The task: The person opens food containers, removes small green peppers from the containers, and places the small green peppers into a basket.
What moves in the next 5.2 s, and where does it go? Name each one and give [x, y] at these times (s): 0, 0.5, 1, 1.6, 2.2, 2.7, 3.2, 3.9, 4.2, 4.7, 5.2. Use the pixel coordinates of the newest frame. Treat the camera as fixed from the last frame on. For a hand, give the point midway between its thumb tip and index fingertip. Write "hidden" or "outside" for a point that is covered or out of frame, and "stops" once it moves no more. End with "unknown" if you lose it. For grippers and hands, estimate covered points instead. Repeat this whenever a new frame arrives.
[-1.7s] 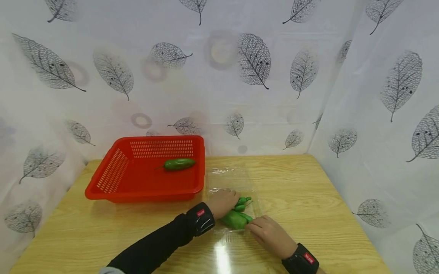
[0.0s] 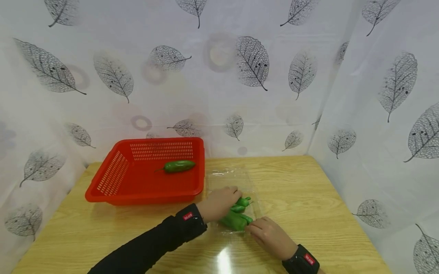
slender curved green pepper: hidden [219, 174] [190, 153] [185, 160] [186, 169] [187, 171] [187, 173] [187, 175] [187, 175] [187, 175] [179, 177]
left hand: [237, 201] [217, 176] [190, 159] [182, 163] [184, 171] [187, 174] unknown

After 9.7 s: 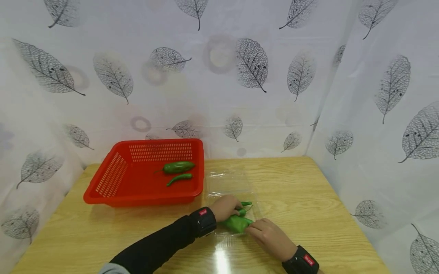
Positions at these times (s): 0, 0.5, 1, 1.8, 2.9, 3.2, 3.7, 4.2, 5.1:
short green pepper with thin stem: [241, 213] [242, 212] [243, 212] [244, 211] [246, 210] [231, 196] [186, 148] [180, 161] [185, 170]
left hand: [241, 215] [240, 215] [242, 214] [246, 213] [246, 211] [232, 198] [189, 152] [180, 163] [187, 171]

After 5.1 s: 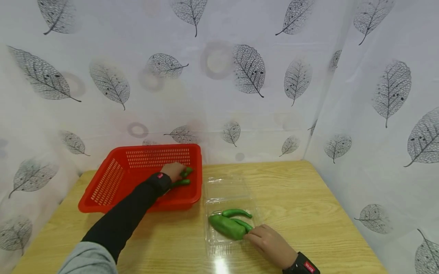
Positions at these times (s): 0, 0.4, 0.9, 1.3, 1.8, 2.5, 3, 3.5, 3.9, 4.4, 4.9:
short green pepper with thin stem: [183, 175] [183, 176] [182, 178] [182, 179] [175, 181] stops
left hand: [185, 176] [183, 178] [183, 180] [183, 179] [180, 170] [193, 176] [238, 218] [243, 227] stops

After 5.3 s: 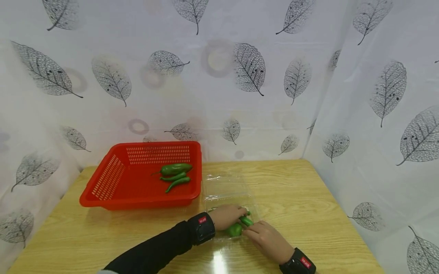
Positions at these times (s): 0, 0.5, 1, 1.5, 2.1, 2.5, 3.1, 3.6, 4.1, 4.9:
small green pepper: [246, 221] [248, 220] [245, 216] [235, 207] [194, 168] [183, 168] [185, 179] [187, 180] [187, 179] [181, 180]
left hand: [245, 221] [246, 221] [242, 217] [233, 208] [194, 171] [182, 172] [180, 184] [185, 187] [184, 187] [177, 180]

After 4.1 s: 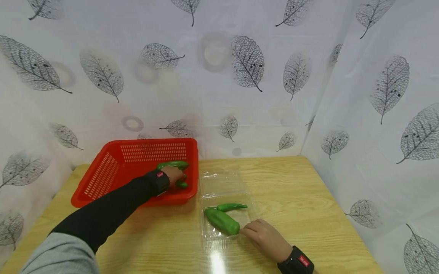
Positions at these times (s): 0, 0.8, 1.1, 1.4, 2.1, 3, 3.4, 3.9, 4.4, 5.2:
slender pointed green pepper: [232, 206] [232, 206] [232, 206] [232, 206] [232, 206] [241, 210] [240, 216] [239, 216] [241, 216] [211, 186]
left hand: [181, 185] [173, 178] [181, 176] [193, 176] [230, 206] [233, 212] [232, 214] [232, 214] [234, 213] [206, 187]

